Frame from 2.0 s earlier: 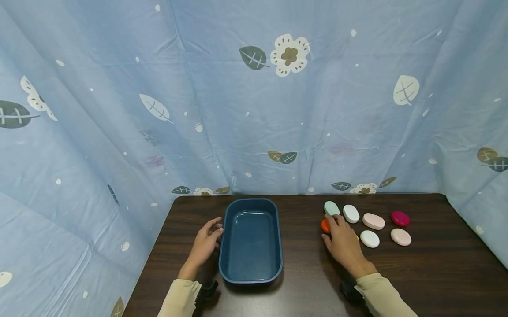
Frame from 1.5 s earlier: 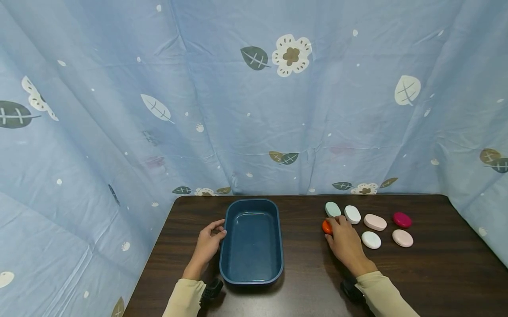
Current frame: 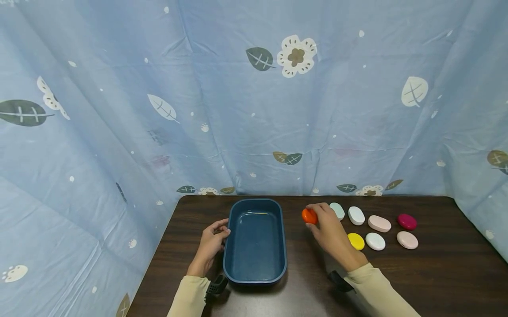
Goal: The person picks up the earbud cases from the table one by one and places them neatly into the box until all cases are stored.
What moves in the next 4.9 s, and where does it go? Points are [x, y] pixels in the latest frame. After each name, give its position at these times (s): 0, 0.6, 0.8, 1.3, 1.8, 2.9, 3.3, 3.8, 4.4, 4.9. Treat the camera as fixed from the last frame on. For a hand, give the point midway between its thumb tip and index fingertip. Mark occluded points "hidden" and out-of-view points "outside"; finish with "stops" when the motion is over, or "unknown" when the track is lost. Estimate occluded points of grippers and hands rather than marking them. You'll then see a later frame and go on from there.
orange round earbud case: [310, 216] [286, 212] [277, 212] [260, 214] [253, 212] [246, 219] [245, 225] stops
right hand: [306, 218] [283, 215] [273, 215] [255, 218] [248, 215] [242, 221] [245, 216] [264, 207] [303, 214] [331, 223]

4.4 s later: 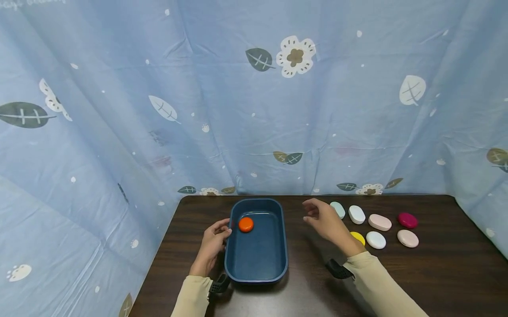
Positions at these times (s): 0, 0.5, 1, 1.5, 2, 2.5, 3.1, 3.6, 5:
yellow round earbud case: [357, 240] [357, 240] [357, 240] [356, 239] [354, 242] [352, 241] [333, 232] [311, 222] [267, 213]
right hand: [303, 213] [331, 222] [357, 237] [359, 242] [355, 243] [350, 243] [332, 234] [310, 225] [263, 217]

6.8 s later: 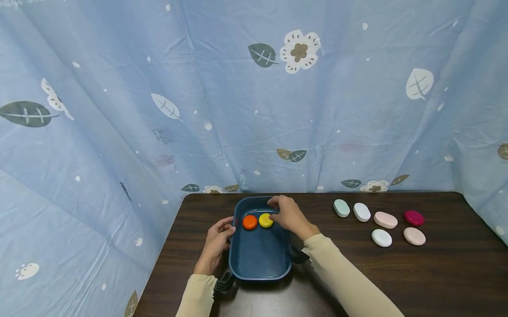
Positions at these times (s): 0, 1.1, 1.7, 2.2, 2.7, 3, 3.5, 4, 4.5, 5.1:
pale green oval earbud case: [341, 208] [341, 208] [341, 208] [342, 207] [340, 205] [339, 205] [336, 206] [316, 204] [298, 206] [276, 211]
right hand: [267, 213] [334, 209] [345, 212] [347, 212] [341, 208] [340, 207] [337, 207] [317, 206] [297, 207] [273, 215]

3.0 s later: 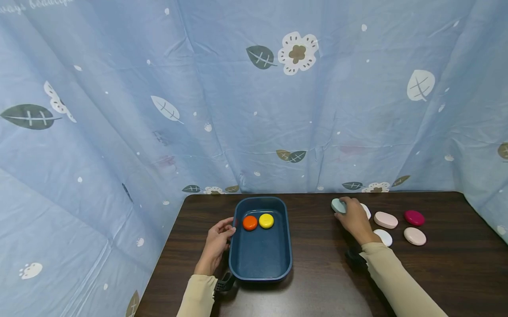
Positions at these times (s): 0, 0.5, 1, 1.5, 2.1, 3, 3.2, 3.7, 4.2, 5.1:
pale green oval earbud case: [339, 206] [335, 208] [316, 206] [297, 207] [275, 213] [253, 224] [252, 227] [249, 232] stops
right hand: [340, 208] [337, 208] [317, 207] [296, 209] [272, 216] [251, 228] [250, 230] [248, 237] [248, 239] [275, 227]

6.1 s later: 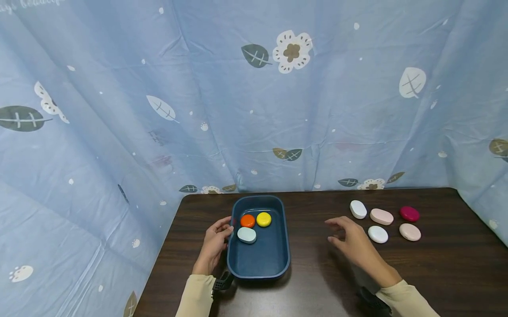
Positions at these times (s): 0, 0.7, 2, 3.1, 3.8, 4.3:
white rounded earbud case: [378, 234] [378, 234] [377, 233] [364, 230] [336, 225] [318, 221]
right hand: [328, 233] [366, 236] [381, 237] [361, 233] [334, 228] [316, 223]

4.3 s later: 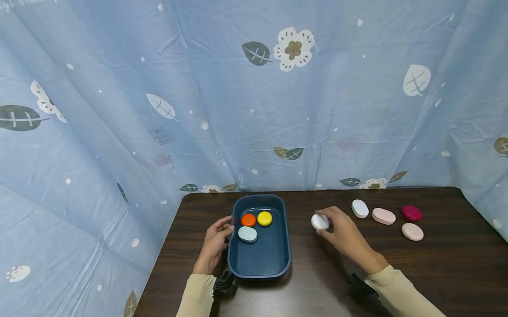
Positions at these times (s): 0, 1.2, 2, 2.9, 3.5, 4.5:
white rounded earbud case: [320, 222] [282, 220] [270, 223] [265, 228] [264, 230] [267, 234]
right hand: [318, 223] [278, 224] [265, 227] [261, 232] [261, 234] [279, 217]

